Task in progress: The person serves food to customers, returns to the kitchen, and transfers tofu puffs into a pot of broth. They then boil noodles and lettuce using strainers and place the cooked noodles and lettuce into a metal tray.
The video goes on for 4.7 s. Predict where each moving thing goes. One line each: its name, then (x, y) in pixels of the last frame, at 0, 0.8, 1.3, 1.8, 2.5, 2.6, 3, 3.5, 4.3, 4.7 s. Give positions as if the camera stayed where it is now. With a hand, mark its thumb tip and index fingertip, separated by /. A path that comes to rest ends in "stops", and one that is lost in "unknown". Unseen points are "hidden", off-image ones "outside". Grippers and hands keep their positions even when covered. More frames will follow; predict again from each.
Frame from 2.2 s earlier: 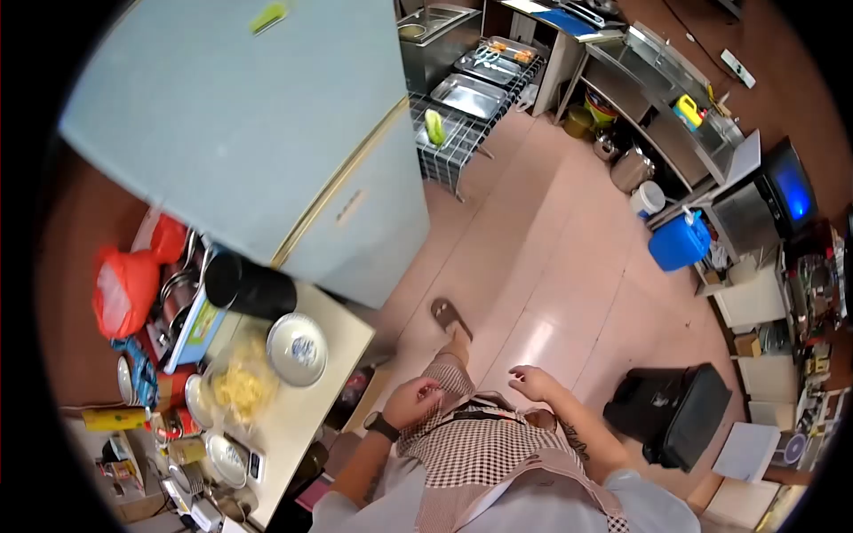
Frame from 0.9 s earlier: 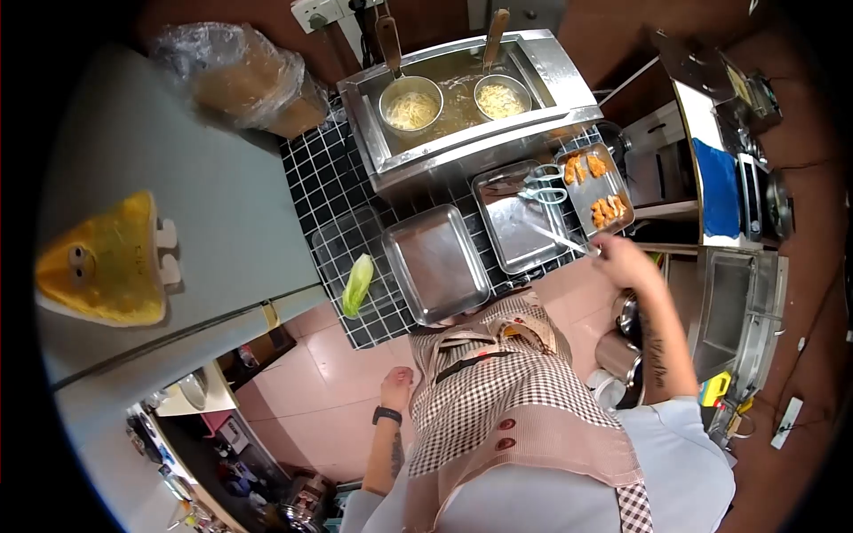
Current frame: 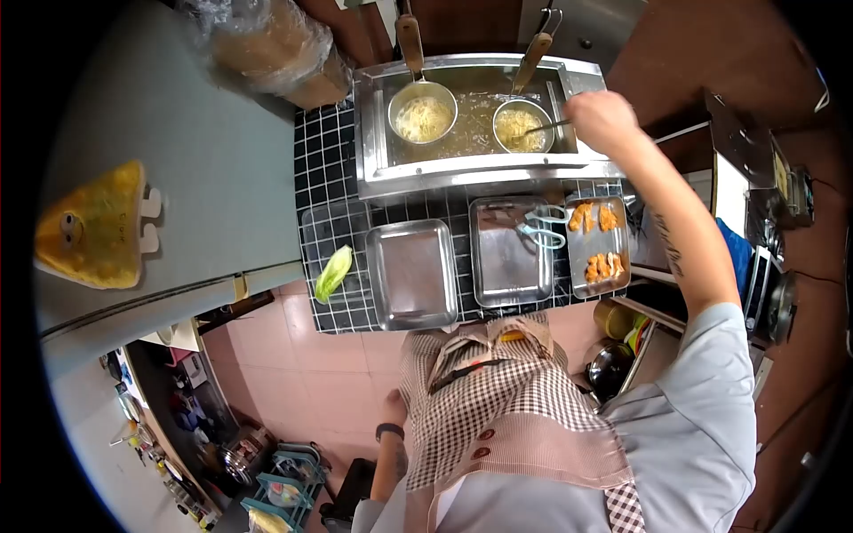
long metal chopsticks: (549, 125) (557, 134) (632, 92) (554, 133) (633, 94) (576, 105) (538, 138) (669, 78) (611, 90) (613, 92)
portion of yellow noodles: (520, 129) (512, 133) (527, 113) (513, 134) (528, 110) (517, 123) (516, 130) (549, 95) (519, 117) (521, 114)
left hand: (404, 393)/(403, 391) (395, 384)/(398, 384) (392, 375)/(393, 373) (395, 383)/(397, 382) (391, 372)/(392, 372) (391, 373)/(393, 373) (403, 383)/(405, 383) (388, 369)/(389, 369) (397, 373)/(399, 372) (391, 369)/(393, 369)
right hand: (582, 119)/(578, 119) (597, 125)/(595, 128) (687, 112)/(688, 102) (598, 125)/(598, 130) (676, 108)/(676, 99) (639, 109)/(638, 105) (567, 124)/(568, 127) (727, 123)/(728, 106) (677, 104)/(677, 96) (674, 113)/(677, 101)

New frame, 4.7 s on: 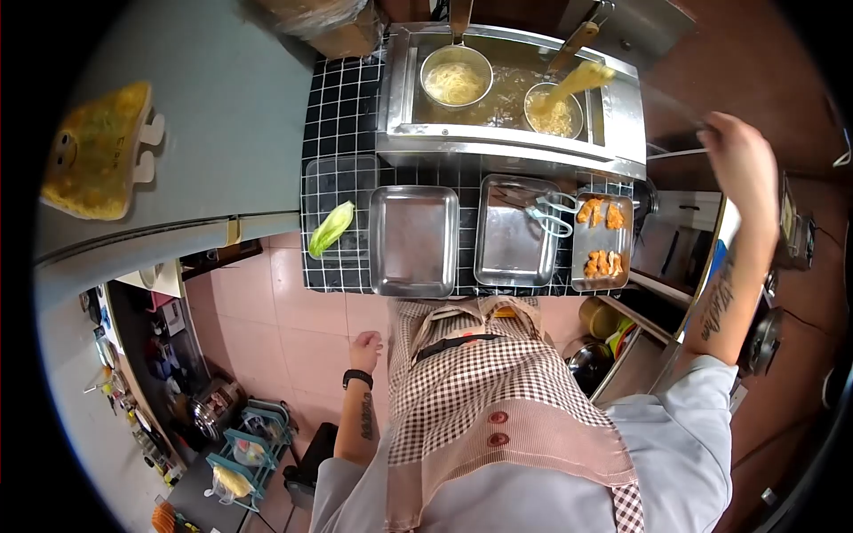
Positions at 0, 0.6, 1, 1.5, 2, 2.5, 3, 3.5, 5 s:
long metal chopsticks: (657, 96) (648, 100) (661, 103) (468, 91) outside (481, 88) outside (480, 89) (570, 18)
portion of yellow noodles: (562, 96) (561, 107) (566, 98) (555, 106) (545, 114) stops
portion of yellow noodles: (453, 83) (453, 83) (453, 83) (445, 80) (425, 23) (445, 78) (423, 23) (449, 80) (447, 44)
left hand: (376, 335)/(378, 335) (382, 340)/(384, 340) (373, 330)/(374, 329) (388, 351)/(390, 351) (367, 344)/(369, 343) (378, 357)/(380, 357) (366, 344)/(368, 344) (379, 358)/(381, 358) (365, 342)/(367, 341)
right hand: (711, 130)/(715, 119) (705, 120)/(703, 115) (709, 136)/(712, 124) (498, 76)/(501, 76) (666, 15)/(665, 6) (502, 77)/(506, 79) (657, 19)/(657, 5) (496, 71)/(500, 74) (622, 34)/(622, 26)

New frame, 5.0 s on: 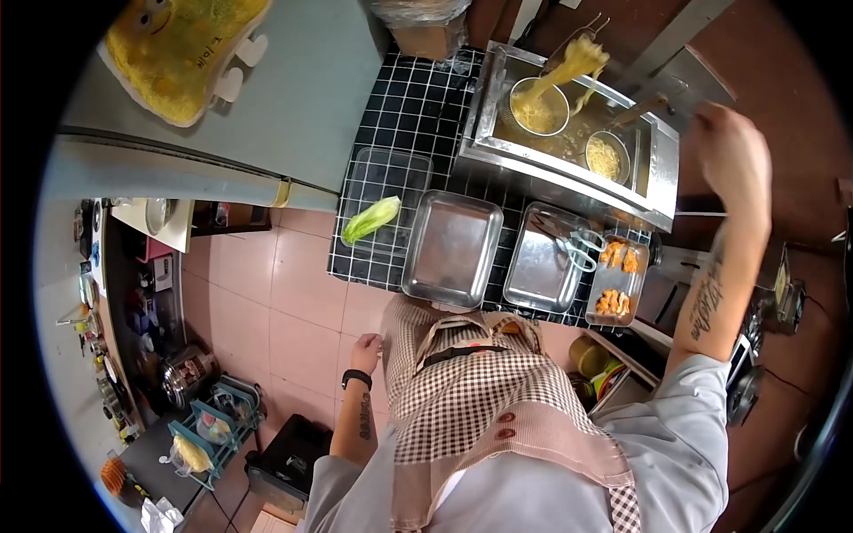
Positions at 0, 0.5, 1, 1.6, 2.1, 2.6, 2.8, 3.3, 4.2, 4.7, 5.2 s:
long metal chopsticks: (653, 88) (559, 118) (628, 101) (555, 279) stops
mesh strainer with wooden handle: (606, 157) (606, 157) (606, 157) (606, 157) (607, 156) (608, 145) (637, 158) (642, 169) (663, 164) (673, 174) (657, 170)
rectangular metal tray: (452, 249) (452, 249) (452, 249) (452, 249) (447, 256) (452, 268) (457, 270) (463, 253) (467, 263) (497, 260) (517, 237)
portion of yellow noodles: (601, 159) (601, 159) (601, 159) (601, 159) (601, 159) (599, 147) (625, 151) (625, 161) (655, 156) (653, 163) (638, 160)
portion of yellow noodles: (557, 80) (530, 109) (546, 92) (530, 110) stops
left hand: (379, 338)/(379, 338) (389, 355)/(390, 354) (378, 340)/(379, 341) (403, 276)/(396, 265) (409, 286)/(404, 277) (414, 310)/(412, 294) (413, 310)/(415, 289) (414, 296)/(416, 266) (420, 302)/(421, 277) (449, 297)/(450, 270) (472, 274)/(471, 251)
right hand: (701, 120)/(700, 113) (596, 114)/(598, 115) (675, 129)/(673, 120) (547, 326)/(561, 324) (643, 121)/(659, 101) (654, 155)/(652, 165) (677, 213)/(672, 212) (669, 240)/(662, 234) (663, 246)/(658, 235) (684, 233)/(677, 230) (665, 241)/(662, 236)

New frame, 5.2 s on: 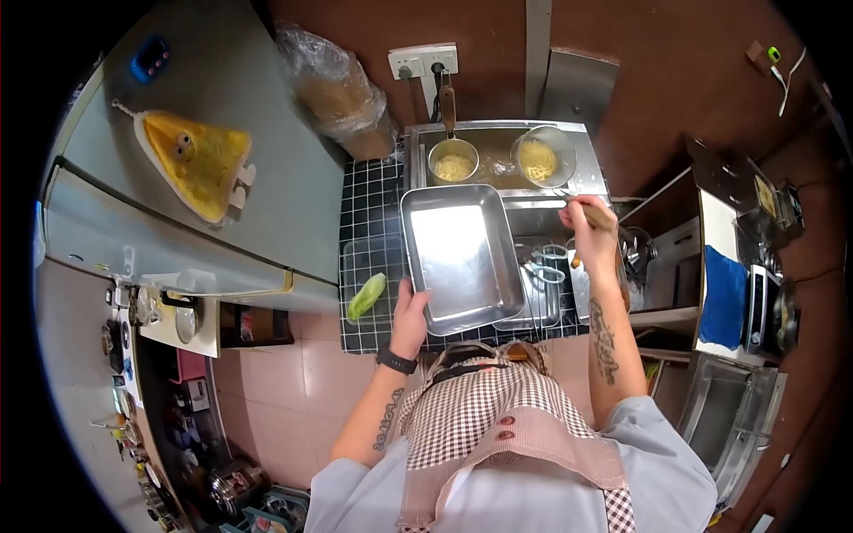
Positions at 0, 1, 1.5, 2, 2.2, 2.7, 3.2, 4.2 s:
mesh strainer with wooden handle: (544, 156) (513, 107) (552, 59) (523, 158) stops
rectangular metal tray: (461, 259) (481, 144) (466, 174) (431, 295) (437, 299) stops
portion of yellow noodles: (537, 160) (512, 185) (490, 220) (451, 338) (456, 339) stops
head of green lettuce: (367, 296) (367, 296) (367, 296) (367, 296) (367, 296) (374, 276) (429, 276) (459, 278)
left hand: (426, 290)/(425, 277) (426, 163)/(441, 160) (418, 215)/(425, 200) (407, 332)/(399, 317) (413, 327)/(407, 315) (375, 285)/(366, 272) (425, 288)/(422, 278) (463, 276)/(460, 255)
right hand: (571, 203)/(569, 200) (569, 252)/(565, 248) (615, 187)/(619, 172) (529, 114)/(524, 112) (523, 118)/(518, 115) (498, 279)/(493, 272) (434, 278)/(442, 272) (540, 256)/(538, 248)

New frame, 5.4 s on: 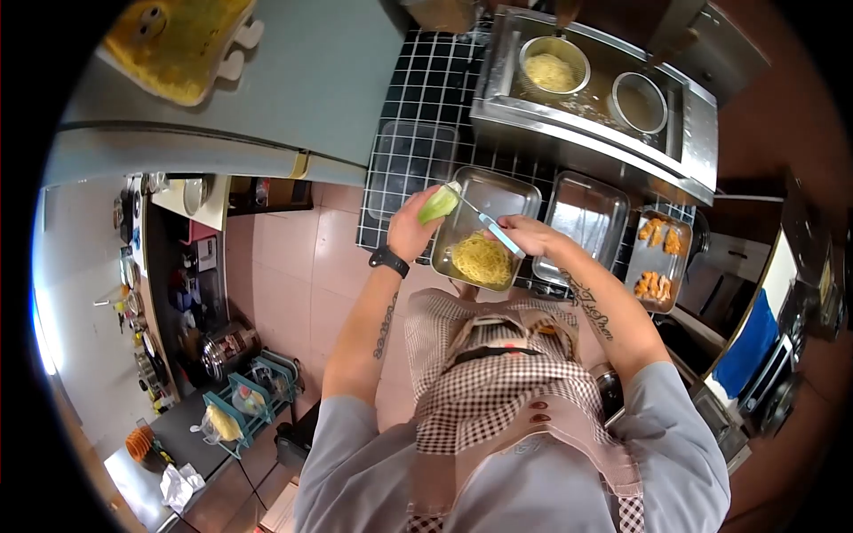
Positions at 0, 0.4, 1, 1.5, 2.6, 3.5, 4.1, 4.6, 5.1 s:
head of green lettuce: (439, 204) (408, 201) (493, 226) (552, 211) (565, 226) (550, 194) (538, 164) (564, 184) (543, 204)
light blue scissors: (489, 224) (454, 214) (599, 244) (638, 248) stops
bunch of lettuce leaves: hidden hidden hidden (566, 225) (576, 230) (578, 206) (594, 160) (601, 186) (634, 94)
small lettuce stem piece: hidden (416, 184) (401, 191) stops
left hand: (442, 217)/(438, 187) (411, 215)/(403, 189) (483, 215)/(485, 191) (561, 211)/(559, 181) (590, 225)/(583, 197) (528, 182)/(562, 165) (547, 146)/(547, 130) (580, 167)/(582, 142) (553, 185)/(558, 173)
right hand: (484, 233)/(498, 237) (453, 225)/(470, 232) (608, 266)/(623, 255) (600, 214)/(594, 207) (593, 225)/(588, 222) (596, 203)/(593, 180) (620, 152)/(617, 145) (601, 181)/(610, 149) (645, 67)/(651, 54)

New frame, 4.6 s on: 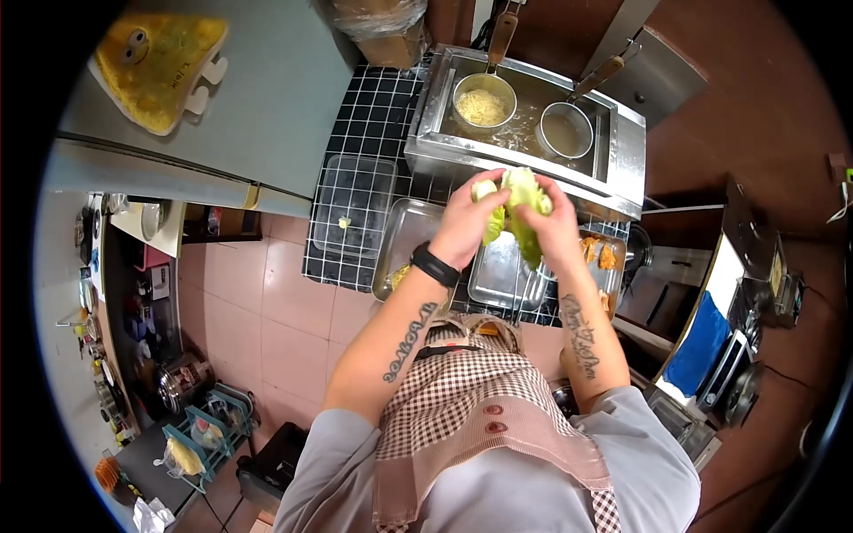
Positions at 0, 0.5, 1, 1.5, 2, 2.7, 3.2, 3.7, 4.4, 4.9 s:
head of green lettuce: (488, 211) (469, 230) (353, 255) (358, 189) stops
bunch of lettuce leaves: (528, 211) (563, 122) (563, 122) (563, 122) (563, 122) hidden hidden hidden hidden hidden
small lettuce stem piece: (344, 223) (344, 223) (344, 223) hidden hidden (347, 464) (306, 490) hidden hidden hidden
left hand: (499, 194)/(503, 172) (475, 212)/(481, 201) (351, 246)/(346, 230) (347, 205)/(333, 192) (334, 279)/(334, 277) (343, 465)/(344, 463) (303, 492)/(305, 490) (270, 495)/(272, 492) (274, 484)/(279, 479) (271, 468)/(274, 462)
right hand: (520, 206)/(530, 176) (569, 97)/(576, 84) (493, 261)/(493, 251) (474, 332)/(477, 321) (420, 332)/(420, 321) (313, 415)/(323, 419) (284, 407)/(288, 403) (201, 437)/(203, 436) (237, 451)/(245, 449) (313, 482)/(321, 479)

